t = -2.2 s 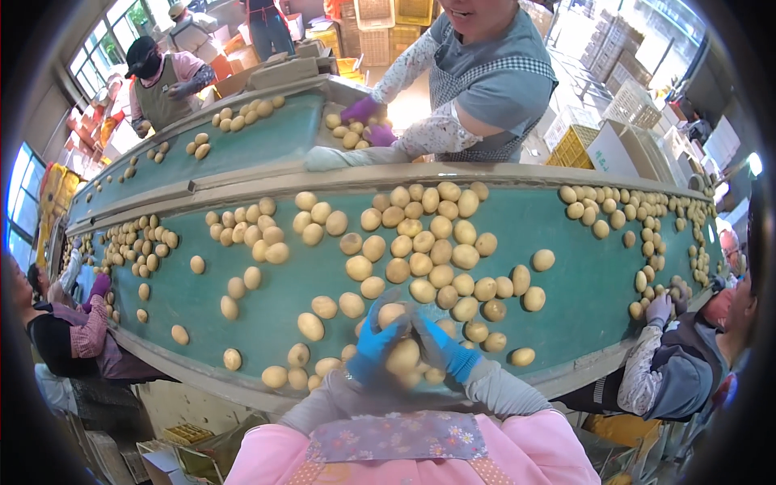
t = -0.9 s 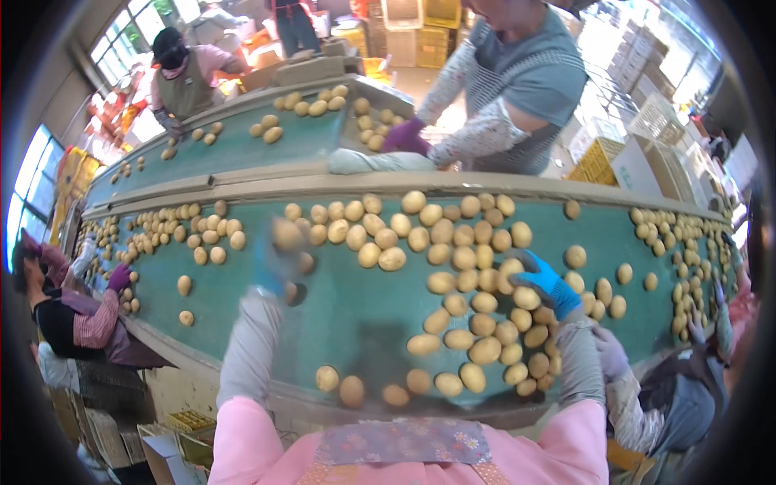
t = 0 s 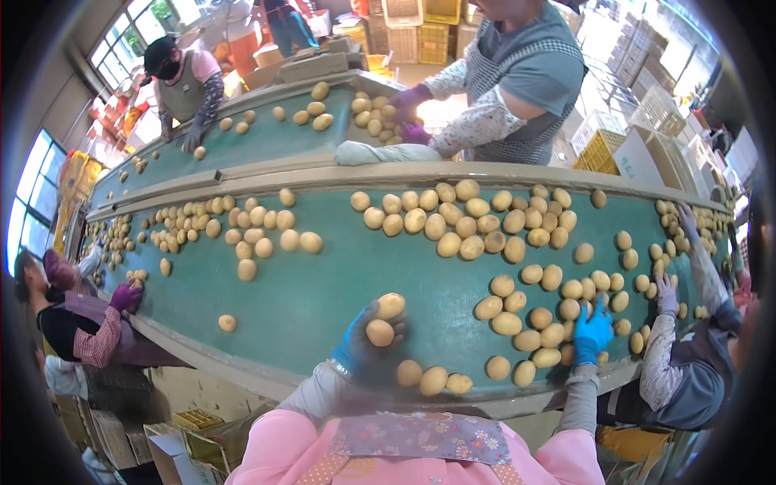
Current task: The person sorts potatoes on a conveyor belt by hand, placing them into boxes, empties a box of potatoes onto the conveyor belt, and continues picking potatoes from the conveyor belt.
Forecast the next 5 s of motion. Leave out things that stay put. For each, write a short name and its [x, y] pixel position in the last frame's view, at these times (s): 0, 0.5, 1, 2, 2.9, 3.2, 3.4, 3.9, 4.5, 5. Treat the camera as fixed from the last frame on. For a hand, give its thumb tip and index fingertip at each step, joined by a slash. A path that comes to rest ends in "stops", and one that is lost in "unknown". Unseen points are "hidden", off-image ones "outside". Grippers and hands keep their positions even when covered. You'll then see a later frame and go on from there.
handful of yellow potatoes: [386, 320] [297, 336] [300, 350] [218, 337] [197, 325] [183, 319] [168, 315] [159, 310] [146, 307] [135, 298]
oval yellow potato: hidden hidden hidden [292, 274] [273, 297] [206, 302] [185, 291] [171, 299] [154, 298] [145, 290]
round yellow potato: hidden hidden hidden hidden hidden [210, 324] [186, 315] [174, 314] [152, 319] [149, 295]
left hand: [371, 301]/[394, 304] [275, 310]/[307, 309] [280, 326]/[313, 323] [197, 315]/[219, 315] [186, 301]/[205, 308] [172, 297]/[192, 301] [158, 292]/[179, 294] [150, 291]/[170, 294] [138, 288]/[156, 294] [129, 280]/[143, 281]
right hand: [583, 308]/[600, 298] [476, 194]/[492, 180] [374, 253]/[392, 226] [299, 222]/[308, 199] [264, 302]/[280, 286] [202, 303]/[203, 312] [186, 290]/[180, 294] [169, 307]/[177, 289] [149, 308]/[157, 285] [154, 283]/[148, 281]

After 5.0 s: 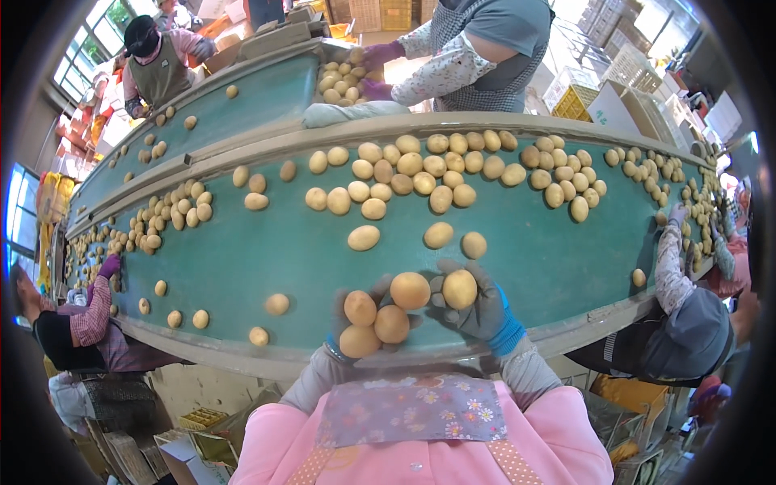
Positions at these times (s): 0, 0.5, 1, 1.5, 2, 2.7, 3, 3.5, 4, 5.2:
handful of yellow potatoes: [380, 315] [335, 325] [294, 325] [260, 323] [206, 316] [198, 296] [210, 337] [236, 433] outside hidden
oval yellow potato: [410, 290] [367, 304] [334, 305] [291, 306] [209, 237] hidden hidden hidden hidden hidden
round yellow potato: [460, 289] [416, 306] [351, 325] [302, 323] [216, 271] hidden hidden hidden hidden hidden
left hand: [338, 287]/[395, 275] [296, 290]/[351, 289] [272, 290]/[322, 299] [244, 288]/[282, 295] [190, 296]/[210, 290] [175, 290]/[194, 274] [215, 362]/[210, 345] [216, 444]/[232, 453] [222, 328]/[231, 321] [135, 316]/[128, 299]
right hand: [476, 262]/[439, 266] [420, 284]/[398, 277] [329, 325]/[331, 287] [282, 326]/[291, 287] [201, 246]/[209, 247] [220, 286]/[216, 272] [229, 338]/[220, 310] [254, 438]/[257, 415] outside [245, 218]/[262, 210]

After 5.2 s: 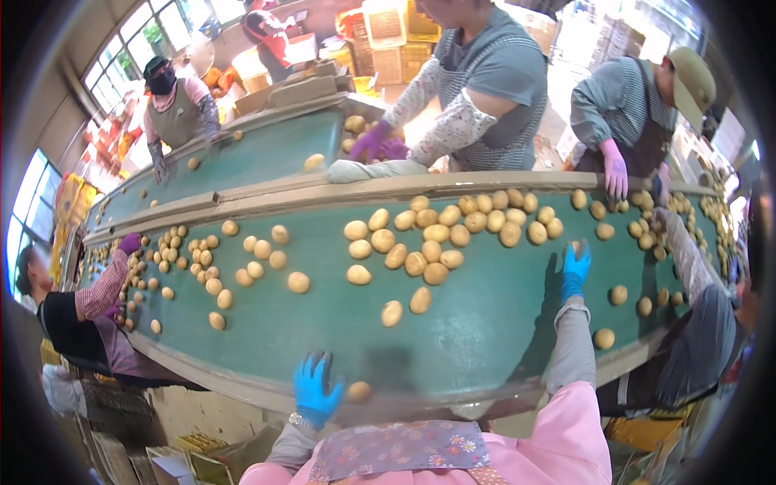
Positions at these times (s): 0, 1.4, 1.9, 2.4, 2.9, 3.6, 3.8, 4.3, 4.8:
small brownish potato: hidden hidden hidden hidden hidden [195, 264] [229, 261] [213, 287] hidden
left hand: [342, 381]/[328, 355] [252, 318]/[250, 311] [252, 345]/[238, 320] [216, 304]/[214, 290] [196, 340]/[195, 323] [177, 342]/[172, 325] [172, 341]/[167, 325] [198, 356]/[203, 345] [152, 292]/[146, 280]
right hand: [566, 243]/[581, 236] [400, 306]/[413, 284] [361, 253]/[369, 238] [320, 330]/[331, 309] [285, 325]/[288, 318] [192, 267]/[193, 256] [216, 268]/[216, 261] [210, 271]/[216, 271] [201, 252]/[200, 231]

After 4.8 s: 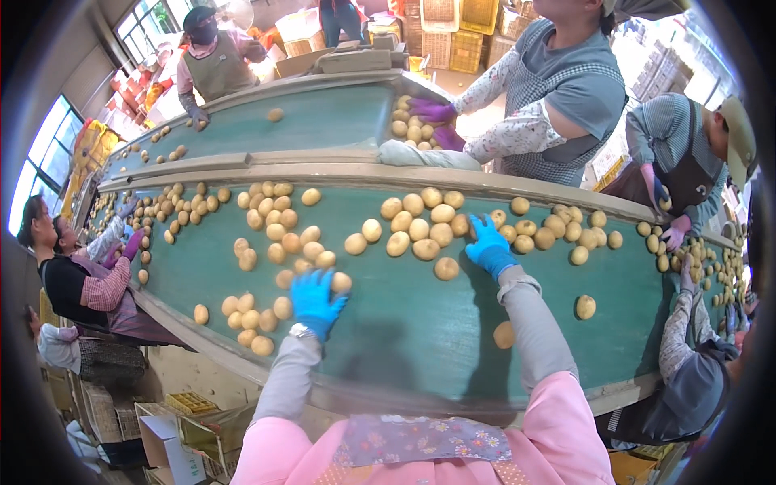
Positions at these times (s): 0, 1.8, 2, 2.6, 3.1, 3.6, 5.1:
golden-brown potato: hidden [295, 267] [295, 264] [246, 269] [203, 272] [183, 318] hidden
small blemished potato: hidden hidden hidden hidden [263, 289] [217, 364] outside
left hand: [345, 294]/[332, 272] [261, 254]/[258, 245] [303, 251]/[312, 238] [239, 284]/[248, 257] [193, 260]/[209, 256] [182, 313]/[193, 321] [234, 360]/[249, 360]
right hand: [472, 239]/[472, 211] [508, 460]/[513, 450] [450, 428]/[445, 416] [405, 292]/[427, 279] [264, 263]/[268, 257] [219, 347]/[231, 335] outside

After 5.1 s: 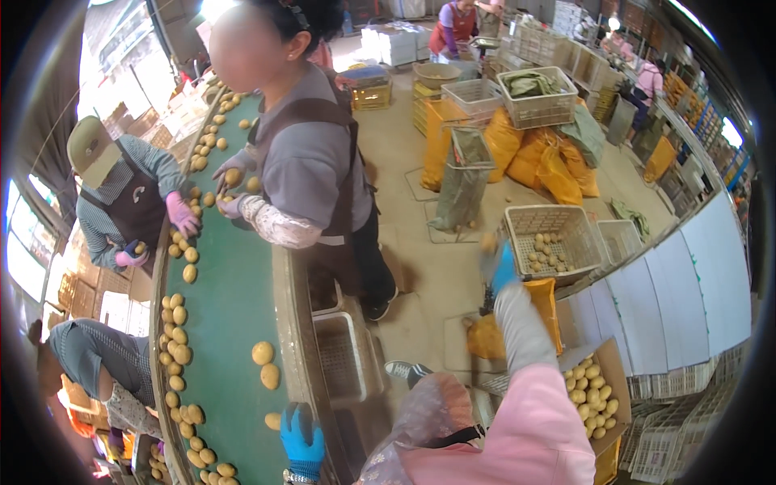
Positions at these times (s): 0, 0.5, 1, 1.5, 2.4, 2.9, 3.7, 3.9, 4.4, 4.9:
left hand: [319, 430]/[302, 409] outside outside outside outside outside outside outside outside outside
right hand: [495, 245]/[485, 246] [323, 312]/[319, 288] [277, 418]/[263, 402] [218, 465]/[210, 452] outside outside outside outside outside outside

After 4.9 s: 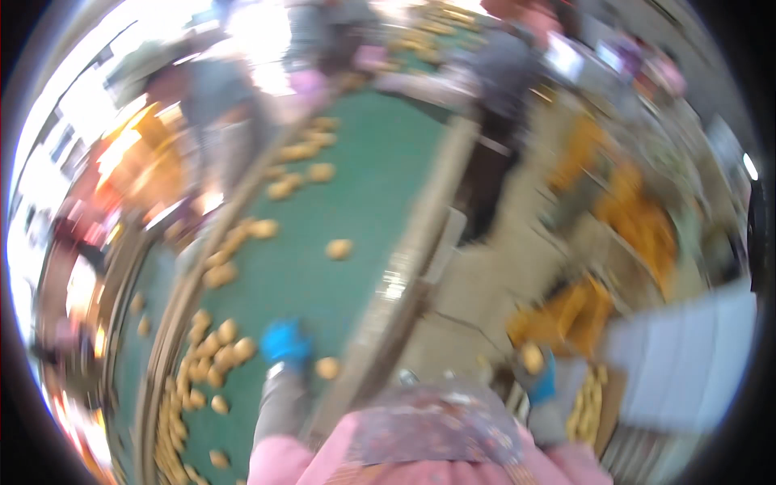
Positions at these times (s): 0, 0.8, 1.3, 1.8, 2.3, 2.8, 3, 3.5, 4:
cardboard box of potatoes: [592, 407] [592, 407] [592, 407] [592, 407] [592, 407] [592, 407] [592, 407] [592, 407] outside
left hand: [304, 335]/[300, 326] [287, 381]/[270, 363] [307, 435]/[285, 422] outside [261, 438]/[244, 422] [280, 480]/[256, 463] outside/[310, 479] outside outside/[595, 465]
right hand: [517, 356]/[529, 345] [591, 398]/[594, 402] [350, 332]/[345, 300] [271, 293]/[276, 268] [214, 378]/[198, 354] [218, 476]/[199, 456] outside/[344, 469] outside outside

